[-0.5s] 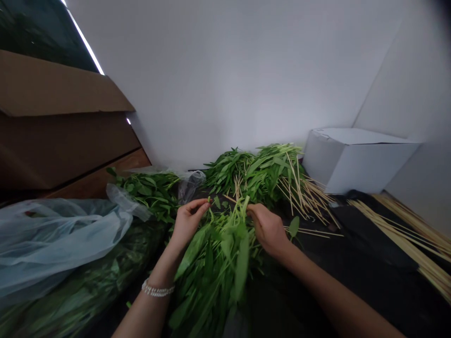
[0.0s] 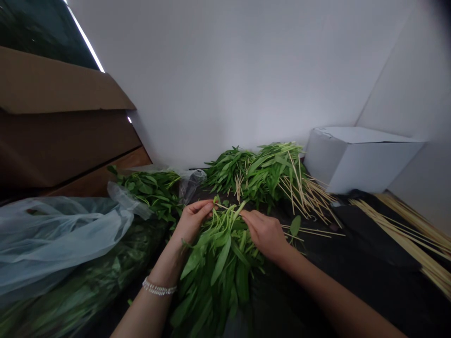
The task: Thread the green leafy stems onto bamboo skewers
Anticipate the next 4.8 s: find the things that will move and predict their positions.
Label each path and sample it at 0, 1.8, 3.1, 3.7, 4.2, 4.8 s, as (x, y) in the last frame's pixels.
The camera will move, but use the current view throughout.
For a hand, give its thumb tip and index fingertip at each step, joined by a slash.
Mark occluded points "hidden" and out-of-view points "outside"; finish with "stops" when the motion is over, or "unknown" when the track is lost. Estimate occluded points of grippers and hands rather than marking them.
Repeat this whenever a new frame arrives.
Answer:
bamboo skewer with leafy stems: (229, 235) hidden (243, 220) (230, 229) (228, 230) (228, 233)
green leafy stem: hidden (208, 236) (205, 212) (213, 220) stops
left hand: (215, 205)/(215, 202) (219, 210)/(218, 218) (207, 201)/(205, 196) (214, 205)/(214, 202) stops

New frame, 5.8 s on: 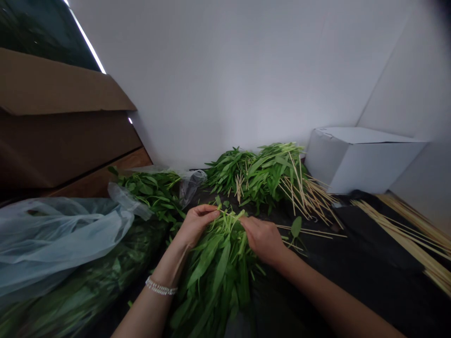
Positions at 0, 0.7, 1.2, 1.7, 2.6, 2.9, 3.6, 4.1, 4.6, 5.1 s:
bamboo skewer with leafy stems: (225, 237) (217, 230) (198, 212) (234, 158) (330, 105) (404, 82) (228, 135) (235, 153) stops
left hand: (221, 213)/(217, 210) (227, 217)/(223, 213) (207, 201)/(200, 196) (215, 210)/(199, 185) (236, 241)/(232, 207) (236, 242)/(233, 208) (235, 242)/(232, 211) (234, 233)/(232, 210) (227, 221)/(223, 226) (221, 229)/(219, 229)
right hand: (246, 226)/(237, 220) (247, 221)/(239, 217) (260, 206)/(255, 206) (276, 193)/(272, 195) (323, 170)/(318, 174) (357, 159)/(356, 164) (238, 174)/(237, 176) (257, 195)/(254, 198) (273, 219)/(269, 223) (272, 220)/(267, 220)

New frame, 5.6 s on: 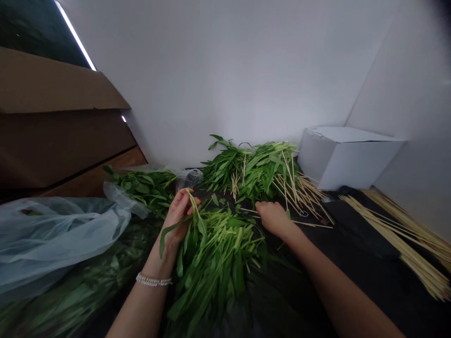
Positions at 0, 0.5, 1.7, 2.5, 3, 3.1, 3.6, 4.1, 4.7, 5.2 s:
bamboo skewer: (268, 215) (251, 206) (253, 218) (254, 211) (272, 197) (271, 197) (263, 193) (261, 193) (257, 200) (244, 214)
green leafy stem: (195, 218) (206, 223) (210, 225) (226, 219) (274, 215) (276, 213) (254, 210) (248, 207) (240, 218) (225, 230)
green leafy stem: hidden hidden hidden hidden hidden hidden hidden (223, 240) (209, 222) (208, 220)
left hand: (191, 193)/(192, 192) (209, 203)/(208, 197) (214, 207)/(214, 204) (223, 214)/(226, 211) (220, 219)/(216, 225) (226, 222)/(225, 225) (240, 246)/(234, 240) (234, 227)/(230, 226) (210, 207)/(212, 200) (209, 205)/(206, 201)
right hand: (265, 212)/(258, 211) (246, 207)/(239, 200) (241, 216)/(231, 208) (244, 209)/(237, 205) (267, 190)/(261, 190) (267, 190)/(261, 191) (263, 192)/(257, 192) (263, 193)/(258, 192) (254, 200)/(248, 198) (243, 215)/(232, 208)

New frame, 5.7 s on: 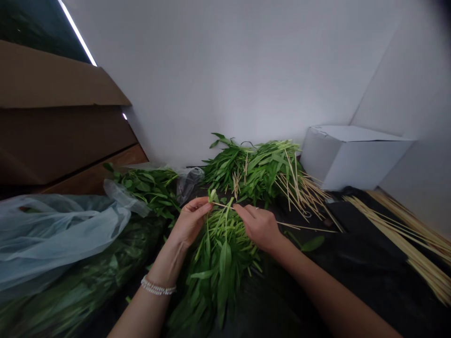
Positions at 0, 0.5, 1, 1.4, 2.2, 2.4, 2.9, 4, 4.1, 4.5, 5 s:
bamboo skewer: (250, 216) (253, 219) (251, 221) (266, 193) (267, 190) (266, 192) (259, 198) (252, 218) (251, 218) (252, 220) (252, 222)
green leafy stem: (226, 230) (225, 230) (223, 233) (261, 213) (260, 209) (260, 210) (241, 217) (228, 230) (228, 230) (228, 233) (226, 235)
green leafy stem: (209, 221) (210, 223) (218, 229) hidden hidden hidden hidden hidden hidden hidden hidden
green leafy stem: hidden hidden hidden hidden (218, 226) (204, 212) (200, 209) (208, 222) (208, 222) (208, 225) (208, 227)
left hand: (212, 205)/(208, 200) (217, 208)/(213, 203) (229, 217)/(227, 212) (221, 210)/(222, 215) (223, 214)/(222, 215) (198, 194)/(200, 193) (186, 191)/(185, 186) (215, 205)/(212, 200) (215, 206)/(212, 201) (216, 207)/(212, 203) (217, 211)/(213, 207)
right hand: (245, 215)/(234, 207) (244, 218)/(232, 209) (239, 219)/(230, 214) (266, 195)/(259, 194) (267, 193)/(260, 193) (266, 194)/(258, 195) (258, 201)/(251, 197) (244, 216)/(236, 212) (244, 216)/(236, 212) (242, 217)/(235, 213) (241, 220)/(234, 217)

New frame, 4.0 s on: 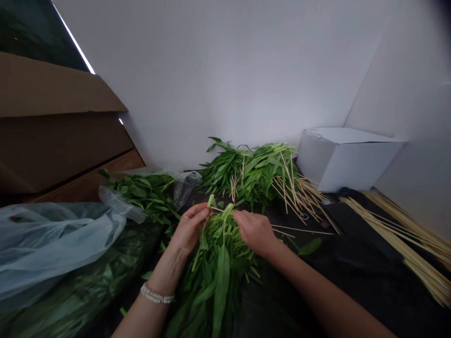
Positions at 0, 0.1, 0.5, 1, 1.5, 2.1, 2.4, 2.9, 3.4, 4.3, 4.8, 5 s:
bamboo skewer: (248, 222) (248, 222) (248, 224) (248, 226) (257, 201) (264, 198) (256, 203) (247, 222) (247, 222) (248, 226) stops
green leafy stem: (224, 235) (224, 235) (224, 238) (223, 240) (245, 220) (255, 214) (243, 218) (224, 235) (224, 235) (222, 237) stops
green leafy stem: hidden hidden hidden hidden hidden (204, 239) (196, 218) (203, 227) (204, 227) stops
left hand: (210, 210)/(208, 205) (211, 210)/(208, 206) (212, 212)/(208, 207) (213, 216)/(210, 211) (201, 204)/(207, 206) (211, 222)/(211, 221) (201, 204)/(200, 199) (209, 207)/(210, 205) (208, 207)/(210, 205) (211, 211)/(211, 209) stops
right hand: (241, 220)/(232, 216) (241, 220)/(232, 216) (239, 221)/(231, 217) (238, 224)/(230, 221) (257, 202)/(250, 204) (262, 196)/(257, 199) (254, 204)/(247, 205) (238, 219)/(232, 217) (238, 220)/(232, 217) (237, 222)/(232, 222) stops

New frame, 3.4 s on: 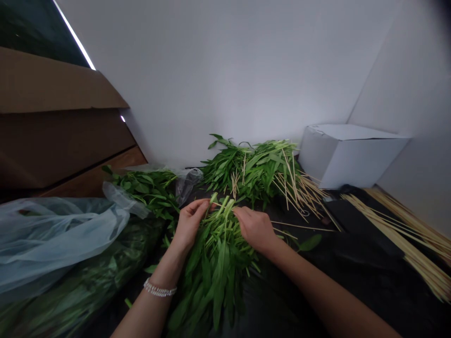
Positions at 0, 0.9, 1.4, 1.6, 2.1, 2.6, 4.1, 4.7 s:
bamboo skewer: (248, 218) (249, 221) (248, 222) (248, 222) (248, 221) (247, 223) (265, 167) (271, 165)
green leafy stem: (225, 230) (223, 232) (222, 233) (222, 233) (222, 232) (221, 234) (238, 144) (249, 141)
left hand: (209, 203)/(211, 201) (212, 207)/(212, 205) (212, 208)/(212, 206) (213, 209)/(211, 206) (213, 210)/(212, 207) (214, 210)/(213, 207) (196, 197)/(205, 192) (208, 204)/(213, 201)
right hand: (239, 216)/(233, 213) (238, 217)/(233, 217) (238, 218)/(232, 218) (237, 218)/(232, 218) (237, 219)/(231, 219) (236, 219)/(229, 219) (269, 186)/(266, 189) (272, 183)/(270, 185)

